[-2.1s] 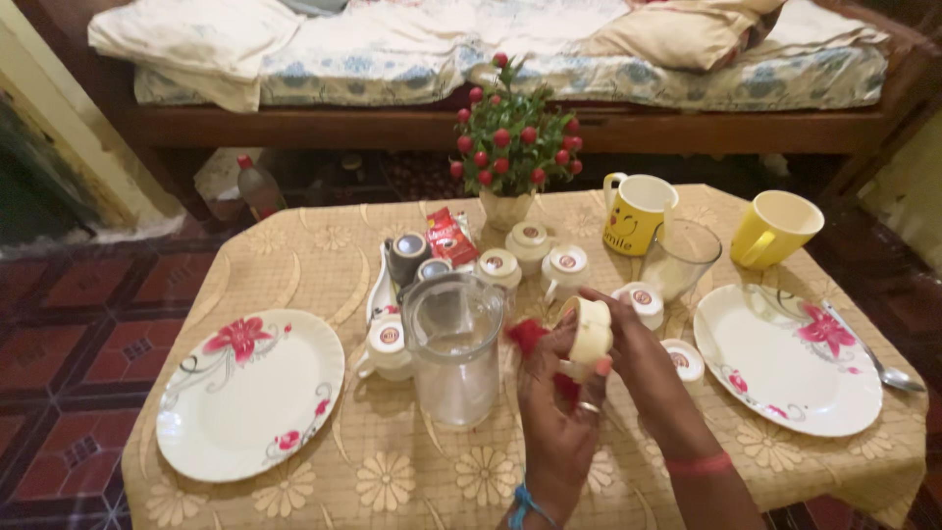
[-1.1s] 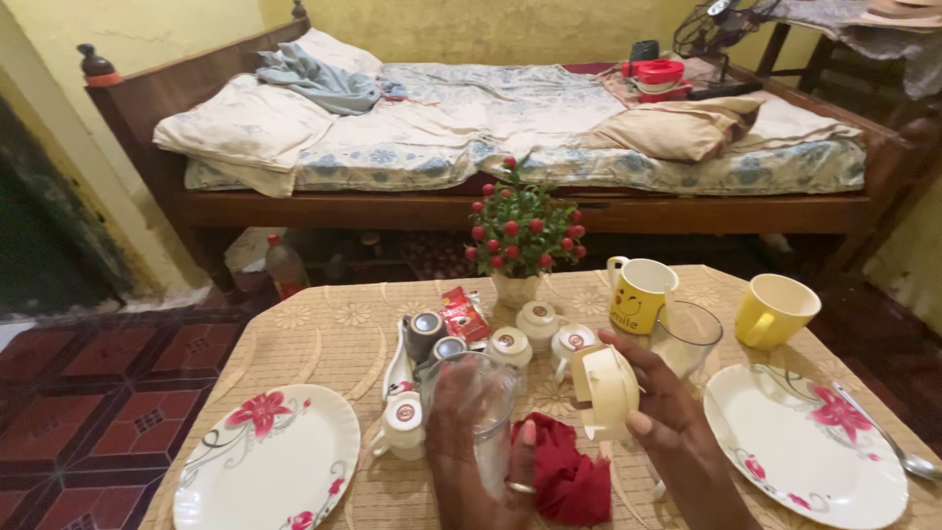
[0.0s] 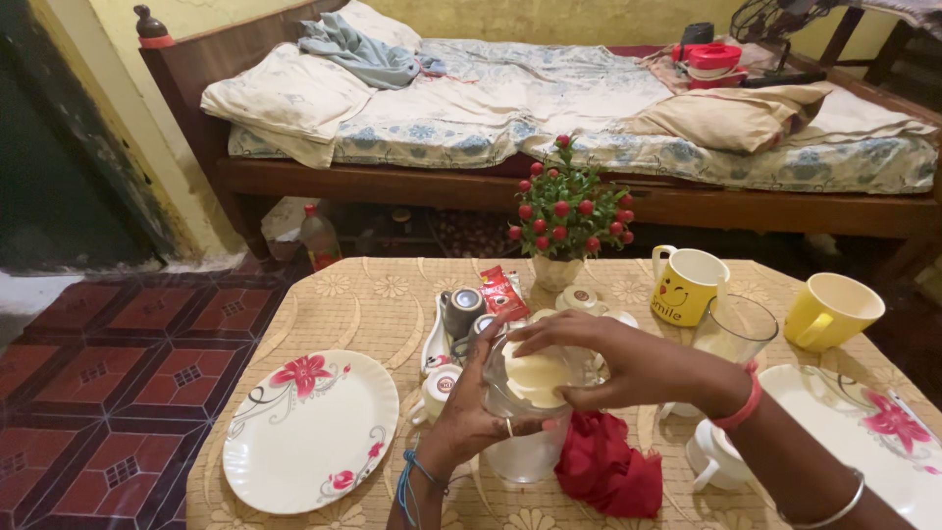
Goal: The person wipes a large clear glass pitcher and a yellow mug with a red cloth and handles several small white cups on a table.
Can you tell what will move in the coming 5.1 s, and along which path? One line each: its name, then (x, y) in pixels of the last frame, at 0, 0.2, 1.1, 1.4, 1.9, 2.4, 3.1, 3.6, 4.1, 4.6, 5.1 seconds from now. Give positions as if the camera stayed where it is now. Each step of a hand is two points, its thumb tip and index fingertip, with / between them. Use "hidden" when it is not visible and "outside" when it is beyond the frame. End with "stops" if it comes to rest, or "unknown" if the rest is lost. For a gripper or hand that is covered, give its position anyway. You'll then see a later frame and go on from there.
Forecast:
clear glass pitcher: (527, 412) (528, 416) (529, 414) (541, 412) (543, 423) (535, 395) (546, 416) (560, 440) (558, 449) (591, 453) (599, 441)
red cloth: (606, 465) (606, 465) (606, 465) (606, 465) (579, 336) (539, 422) (613, 451) (593, 437) (584, 455) (631, 425) (608, 485)
left hand: (537, 435)/(508, 318) (547, 430)/(522, 326) (551, 430)/(519, 321) (581, 425)/(501, 334) (593, 435)/(497, 352) (585, 425)/(500, 351) (587, 465)/(502, 335) (609, 375)/(565, 331) (610, 385)/(546, 335) (625, 350)/(556, 289) (601, 373)/(591, 355)
right hand: (565, 401)/(517, 353) (549, 385)/(513, 362) (536, 382)/(521, 359) (613, 417)/(610, 383) (589, 384)/(576, 344) (572, 385)/(548, 403) (646, 447)/(611, 439) (584, 437)/(584, 411) (570, 449)/(572, 413) (615, 467)/(603, 380) (620, 449)/(632, 416)

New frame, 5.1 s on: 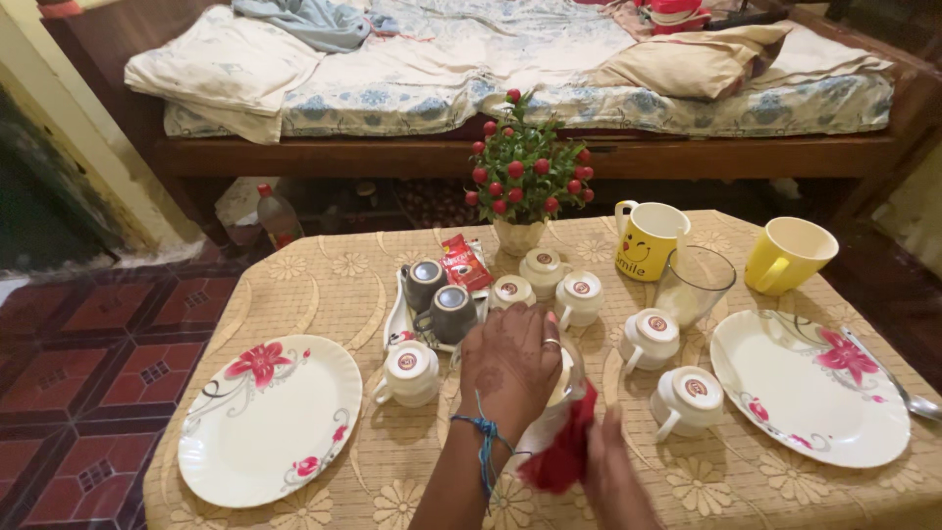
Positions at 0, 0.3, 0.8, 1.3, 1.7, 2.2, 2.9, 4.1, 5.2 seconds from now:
clear glass pitcher: (553, 405) (558, 390) (535, 415) (536, 414) (538, 409) (545, 389) (539, 394) (549, 398) (554, 396)
red cloth: (565, 446) (572, 418) (565, 432) (543, 449) (550, 421) (558, 392) (540, 436) (578, 359) (574, 462)
left hand: (551, 338)/(542, 321) (537, 336)/(519, 318) (529, 341)/(475, 330) (536, 359)/(539, 328) (541, 349)/(528, 303) (526, 321)/(506, 308) (527, 327)/(512, 291) (455, 338)/(486, 304) (544, 354)/(527, 306)
right hand: (577, 410)/(591, 376) (515, 432)/(554, 366) (544, 455)/(543, 384) (579, 404)/(552, 384) (559, 413)/(534, 376) (527, 406)/(513, 364) (524, 445)/(538, 388) (602, 378)/(589, 362) (607, 403)/(584, 405)

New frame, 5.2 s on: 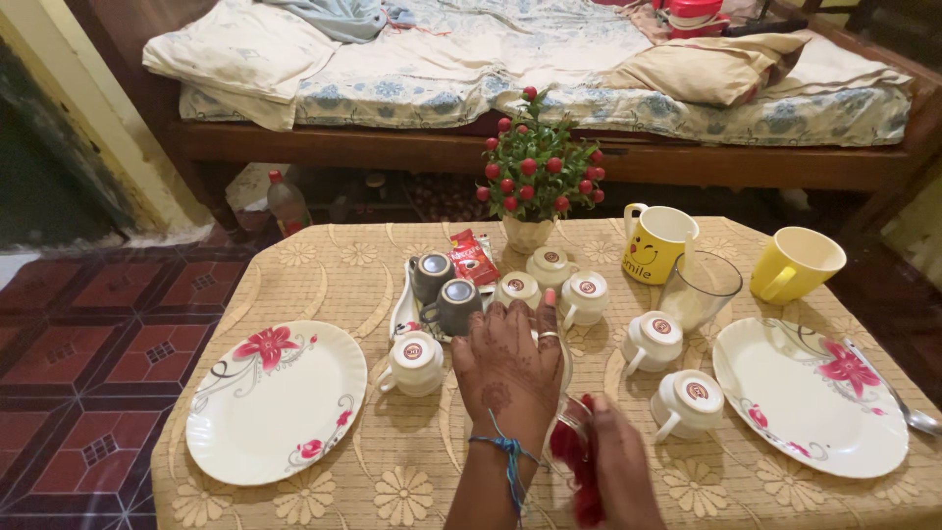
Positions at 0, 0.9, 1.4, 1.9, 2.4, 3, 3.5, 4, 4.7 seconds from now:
clear glass pitcher: (559, 390) (541, 384) (519, 396) (372, 234) (368, 169) (403, 192) (416, 201) (424, 201) (429, 201)
red cloth: (577, 456) (576, 461) (587, 429) (558, 369) stops
red Nescafe sachet: (473, 256) (473, 256) (473, 256) (473, 256) (473, 256) (483, 251) (490, 247) (500, 243) (485, 240)
left hand: (552, 348)/(537, 300) (532, 310)/(498, 282) (551, 397)/(461, 335) (424, 242)/(315, 206) (403, 161)/(329, 142) (432, 186)/(369, 167) (446, 194)/(373, 156) (441, 204)/(383, 160) (448, 201)/(397, 165)
right hand: (612, 400)/(588, 401) (616, 410)/(581, 415) (587, 365)/(567, 370) (527, 242)/(512, 240) (451, 232)/(444, 216) (439, 252)/(437, 257) (444, 275)/(441, 277) (420, 243)/(446, 201) (440, 250)/(455, 205)

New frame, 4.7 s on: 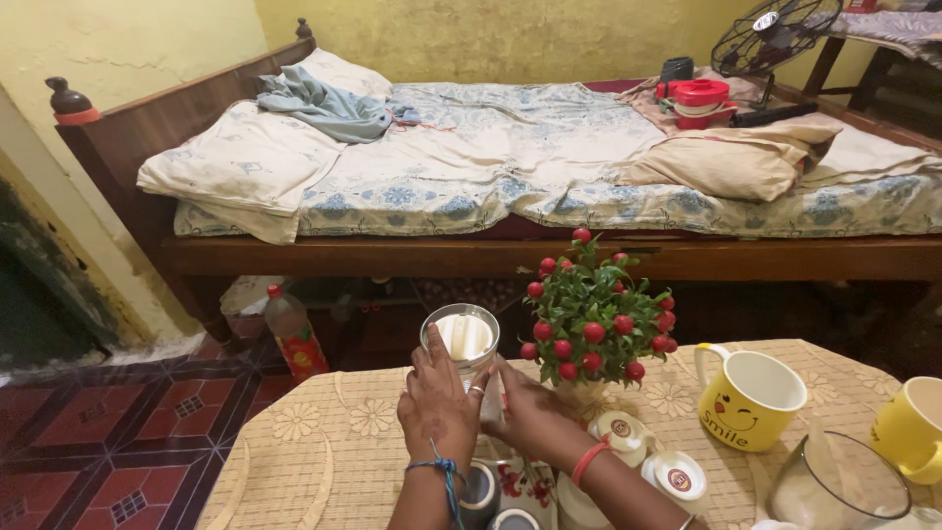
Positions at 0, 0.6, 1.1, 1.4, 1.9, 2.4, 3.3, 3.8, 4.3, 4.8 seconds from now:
clear glass pitcher: (465, 361) (468, 375) (468, 375) (468, 375) (468, 375) (467, 372) (492, 378) stops
yellow smiley mug: (751, 399) (751, 399) (751, 399) (751, 399) (751, 399) (751, 399) (751, 399) (737, 409) (787, 370) (855, 490)
red Nescafe sachet: (546, 422) (530, 417) (506, 450) (488, 464) (532, 478) stops
left hand: (493, 369)/(424, 325) (448, 425)/(401, 388) (445, 467)/(453, 424) (441, 456)/(447, 415) (433, 425)/(426, 399) (483, 414)/(426, 364) (521, 437)/(448, 383) (704, 484)/(635, 414) (727, 480)/(667, 416) (770, 479)/(761, 406)
right hand: (483, 426)/(497, 359) (500, 459)/(504, 435) (530, 462)/(516, 445) (507, 491)/(500, 468) (501, 450)/(505, 424) (502, 437)/(515, 386) (573, 450)/(573, 414) (718, 401)/(738, 336) (781, 371)/(792, 318) (871, 495)/(831, 389)

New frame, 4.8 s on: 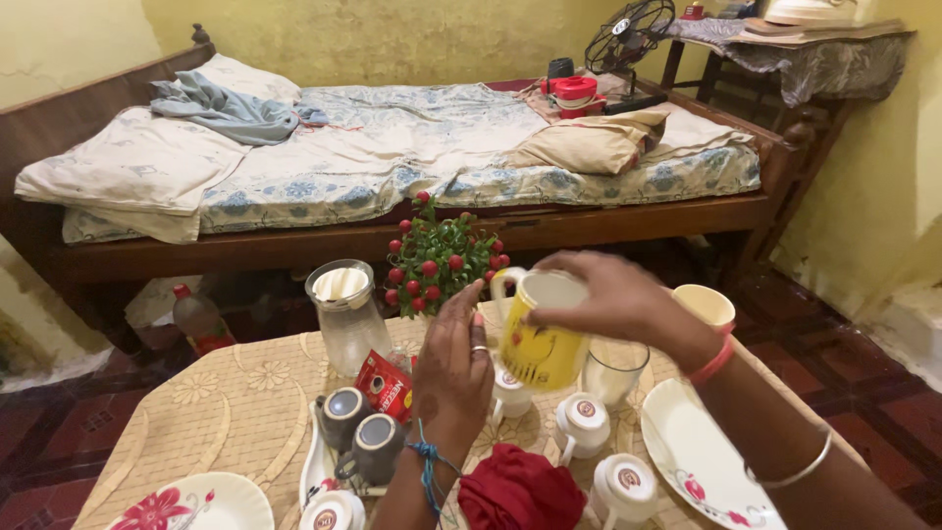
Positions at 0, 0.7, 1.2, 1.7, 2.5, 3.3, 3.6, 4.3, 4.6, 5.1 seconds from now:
red cloth: (520, 490) (520, 490) (520, 490) (520, 490) (520, 490) (520, 490) (536, 472) (480, 475) (458, 455) (497, 488)
yellow smiley mug: (545, 331) (491, 439) (491, 439) (491, 439) (491, 439) (497, 469) (483, 508) (432, 491) stops
drinking glass with spoon: (614, 370) (614, 370) (573, 340) (529, 289) (530, 292) stops
left hand: (479, 322)/(476, 281) (504, 366)/(507, 346) (507, 329)/(508, 321) (520, 332)/(518, 323) (496, 352)/(496, 346) (502, 467)/(474, 431) (472, 491)/(470, 453) (475, 524)/(463, 498) (460, 484)/(460, 498) (464, 475)/(455, 484)
right hand: (532, 322)/(538, 274) (521, 415)/(511, 357) (566, 345)/(578, 295) (518, 293)/(533, 253) (526, 319)/(551, 263) (511, 464)/(509, 430) (509, 455)/(498, 439) (491, 507)/(477, 454) (475, 488)/(465, 468) outside/(491, 486)

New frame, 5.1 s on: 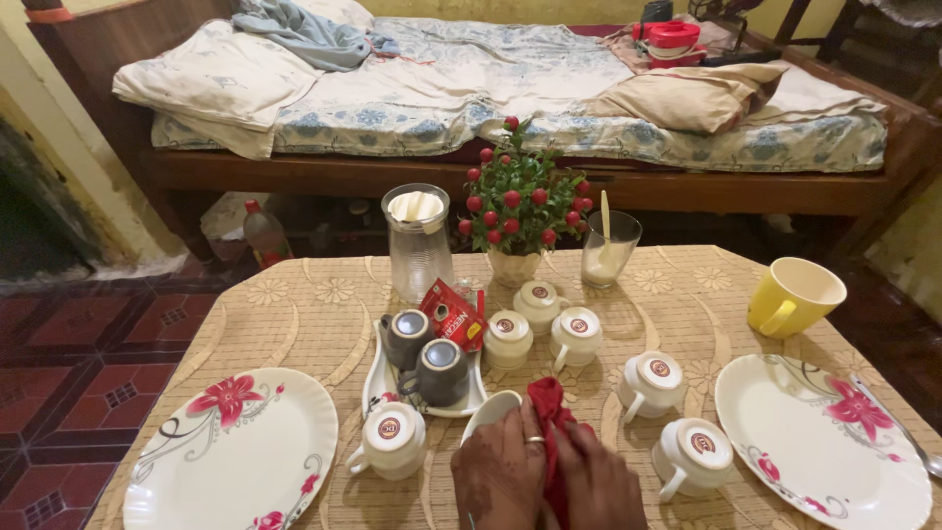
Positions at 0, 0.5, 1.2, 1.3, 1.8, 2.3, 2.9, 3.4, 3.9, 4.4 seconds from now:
red cloth: (552, 431) (554, 421) (547, 425) (546, 442) (544, 421) (534, 401) (539, 397) (537, 406) (544, 429) (544, 410)
yellow smiley mug: (493, 420) (505, 429) (507, 432) (509, 430) (529, 459) (552, 484) (554, 478) (514, 433) (532, 469) (556, 487)
left hand: (532, 410)/(520, 417) (544, 423)/(540, 424) (539, 422)/(534, 447) (536, 418)/(533, 435) (542, 425)/(533, 432) (560, 463)/(549, 427) (559, 463)/(555, 419) (544, 457)/(536, 419) (537, 441)/(530, 413) (545, 472)/(549, 427)
right hand: (539, 487)/(557, 425) (559, 430)/(551, 390) (564, 434)/(553, 403) (560, 479)/(561, 416) (560, 421)/(551, 398) (550, 403)/(546, 405) (555, 416)/(548, 393) (560, 461)/(554, 409) (572, 430)/(554, 418) (552, 395)/(536, 409)

